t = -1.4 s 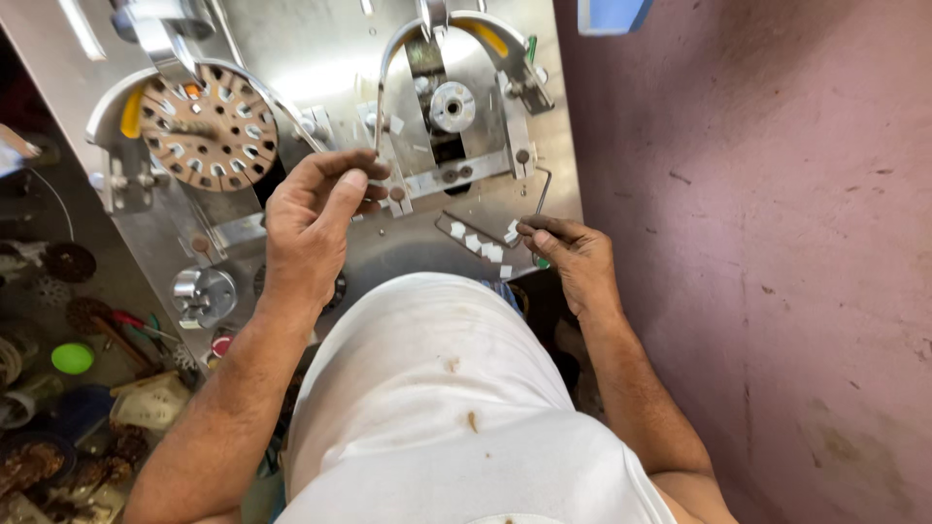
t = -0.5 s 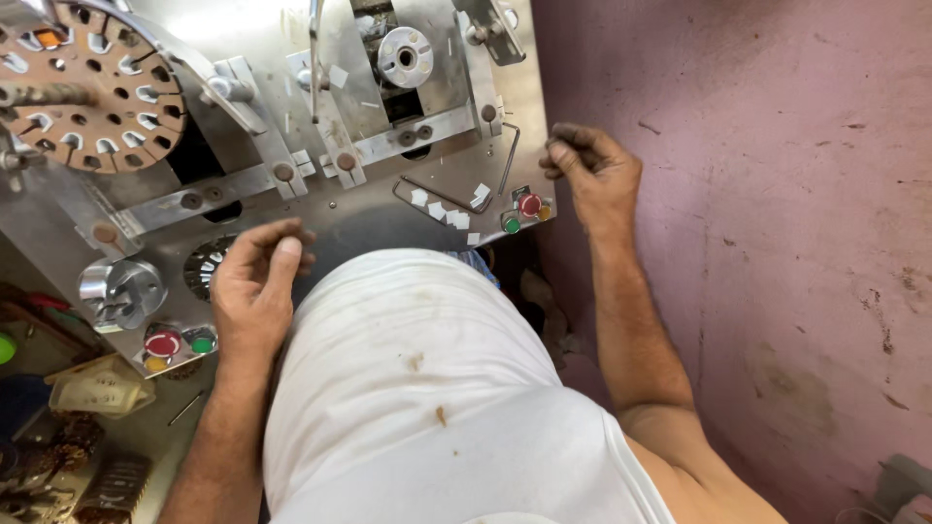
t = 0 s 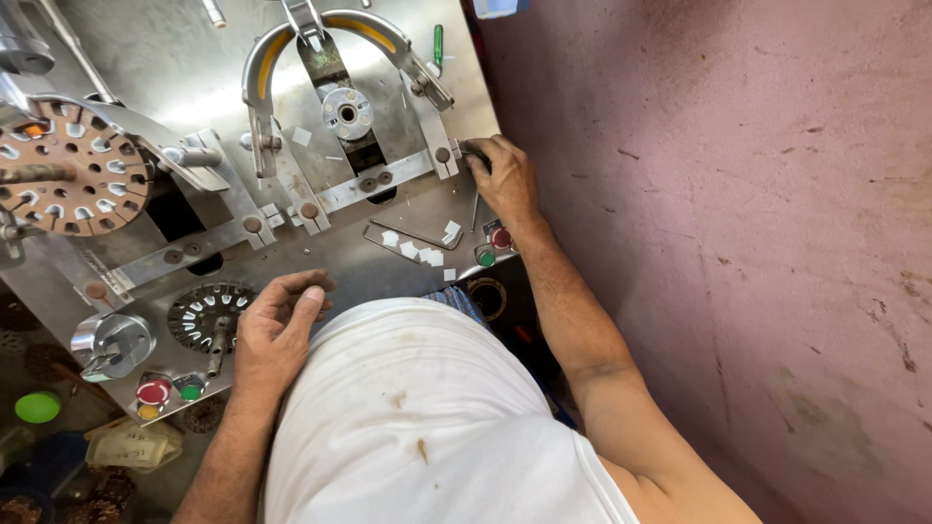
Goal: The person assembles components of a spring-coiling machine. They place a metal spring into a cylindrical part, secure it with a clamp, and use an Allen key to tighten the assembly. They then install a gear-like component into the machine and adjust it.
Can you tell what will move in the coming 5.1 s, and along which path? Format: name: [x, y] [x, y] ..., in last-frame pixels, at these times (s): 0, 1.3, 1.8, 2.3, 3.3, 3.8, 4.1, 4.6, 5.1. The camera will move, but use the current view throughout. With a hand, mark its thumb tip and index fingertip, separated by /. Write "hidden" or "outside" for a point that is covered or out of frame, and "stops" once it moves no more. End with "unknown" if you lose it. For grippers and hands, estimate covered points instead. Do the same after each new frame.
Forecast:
small dark screw: hidden hidden hidden hidden hidden outside [348, 23] [353, 72] [292, 142]
left hand: [317, 293]/[323, 279] outside outside outside [194, 31]/[187, 16] [260, 49]/[261, 32] [265, 34]/[266, 41] [230, 85]/[222, 68] [280, 144]/[249, 148]
right hand: [473, 156]/[475, 145] outside outside outside outside outside [352, 35]/[352, 17] [354, 87]/[360, 68] [312, 162]/[310, 137]

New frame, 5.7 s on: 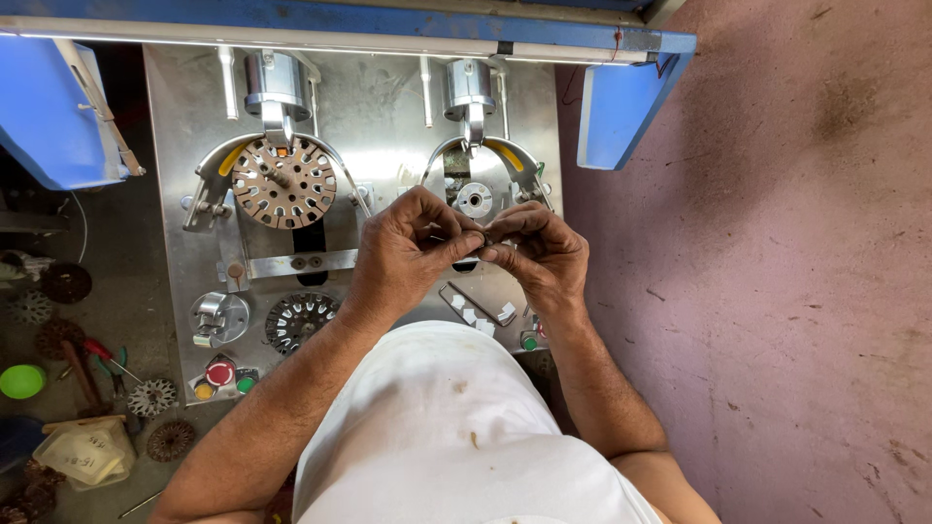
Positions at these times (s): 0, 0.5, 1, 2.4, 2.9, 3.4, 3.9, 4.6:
small dark screw: [485, 240] [479, 210] hidden hidden hidden hidden hidden hidden
left hand: [474, 236]/[454, 230] [460, 235]/[459, 202] [405, 89]/[407, 77] [449, 89]/[433, 56] [444, 92]/[436, 58] [442, 95]/[430, 55] [439, 96]/[432, 64] [437, 97]/[435, 68]
right hand: [490, 252]/[500, 232] [486, 216]/[493, 203] [468, 71]/[473, 70] [475, 84]/[488, 87] [478, 79]/[494, 79] [478, 80]/[494, 77] [471, 83]/[486, 86] [478, 87]/[487, 76]

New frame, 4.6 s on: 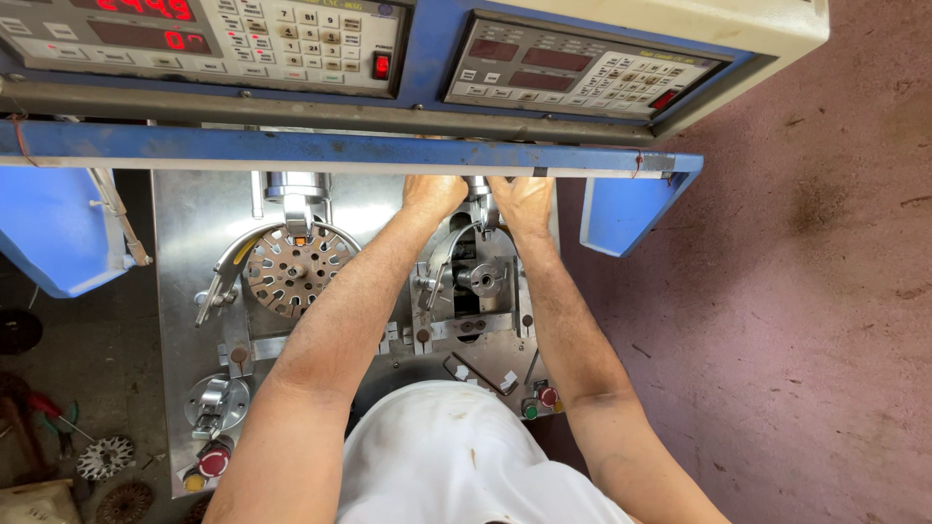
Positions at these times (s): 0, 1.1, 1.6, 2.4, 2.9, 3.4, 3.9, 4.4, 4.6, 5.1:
small Allen key: [532, 367] [532, 367] [532, 367] [532, 367] [532, 367] [546, 347] [586, 277] hidden hidden hidden
right hand: [494, 165]/[503, 155] [493, 165]/[501, 156] [495, 159]/[503, 148] [513, 374]/[515, 366] [476, 401]/[488, 392] [534, 350]/[549, 352] [570, 274]/[583, 255] [516, 169]/[515, 165] [512, 167]/[510, 156] [513, 163]/[510, 145]

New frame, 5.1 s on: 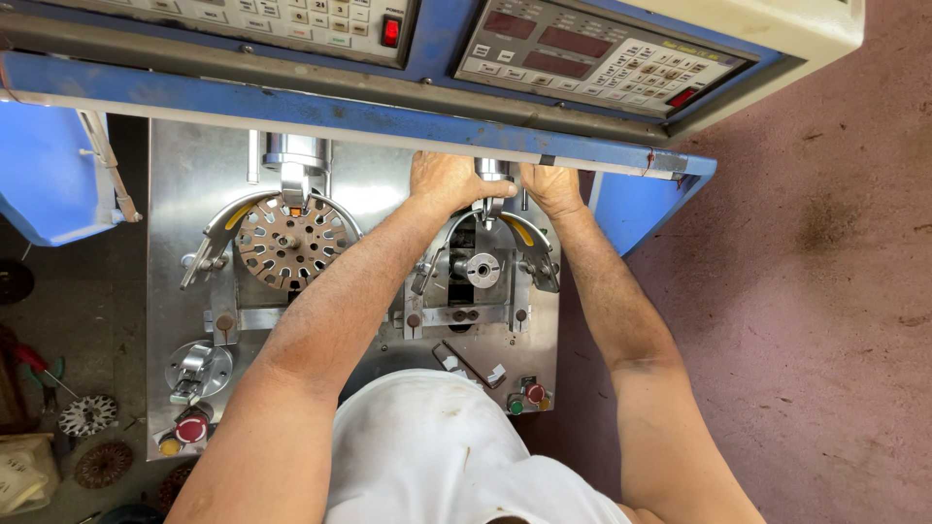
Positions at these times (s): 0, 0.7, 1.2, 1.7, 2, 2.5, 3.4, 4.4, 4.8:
small Allen key: hidden hidden hidden [503, 185] [590, 276] [545, 324] [537, 328] stops
dark slotted stator with shaft: [323, 397] [323, 397] [323, 397] [323, 397] [323, 397] [308, 393] [326, 401] [490, 273] [482, 276]
left hand: [512, 198]/[487, 143] [494, 225]/[481, 146] [496, 221]/[482, 145] [489, 223]/[487, 139] [449, 274]/[439, 225] [267, 435]/[256, 419] [296, 434]/[297, 421] [465, 316]/[449, 297] [474, 297]/[446, 276]
right hand: [525, 153]/[523, 135] [508, 153]/[511, 149] [513, 143]/[526, 138] [516, 160]/[519, 153] [590, 279]/[593, 278] [547, 299]/[551, 294] [359, 444]/[333, 436] [511, 296]/[508, 278] [487, 311]/[520, 252]

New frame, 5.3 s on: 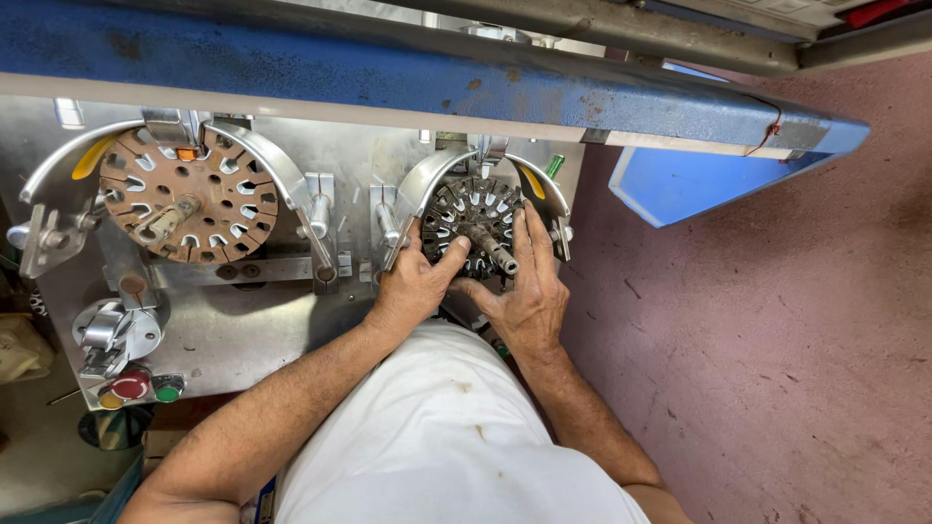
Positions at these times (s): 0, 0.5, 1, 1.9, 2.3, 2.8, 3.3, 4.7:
dark slotted stator with shaft: [472, 226] [473, 226] [474, 227] [491, 235] stops
left hand: [464, 247]/[428, 213] [465, 247]/[428, 214] [466, 249]/[420, 215] [410, 299]/[402, 270] [367, 337]/[348, 311] [319, 325]/[301, 312] [305, 308]/[293, 305] [301, 305]/[285, 300]
right hand: [454, 286]/[520, 215] [454, 286]/[518, 215] [459, 287]/[518, 212] [687, 135]/[874, 16] [668, 157]/[888, 31] [666, 179]/[878, 48] [675, 213]/[875, 88] [508, 345]/[530, 332]

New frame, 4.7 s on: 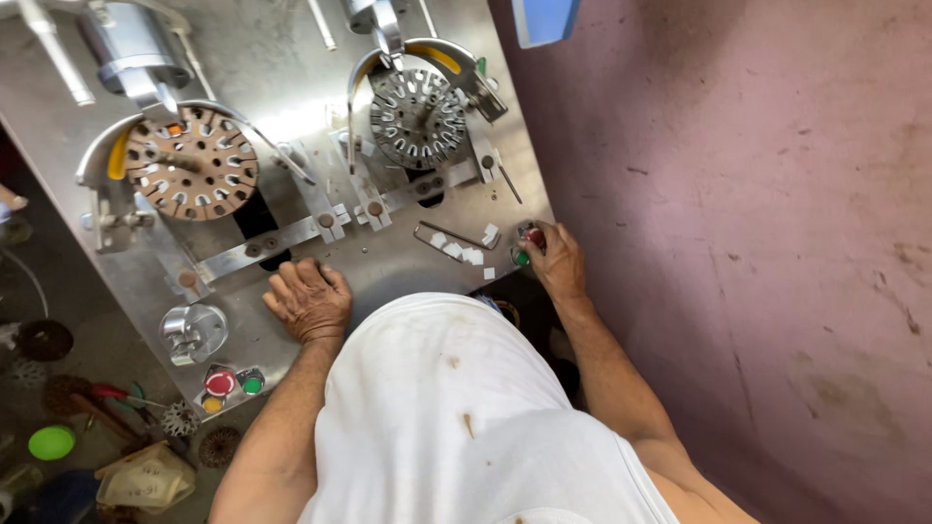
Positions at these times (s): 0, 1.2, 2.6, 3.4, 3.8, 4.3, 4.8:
right hand: [520, 243]/[536, 225] [539, 257]/[558, 232] [537, 263]/[578, 221] [531, 265]/[576, 215] [526, 267]/[574, 213] [525, 265]/[573, 210] [527, 258]/[570, 202]

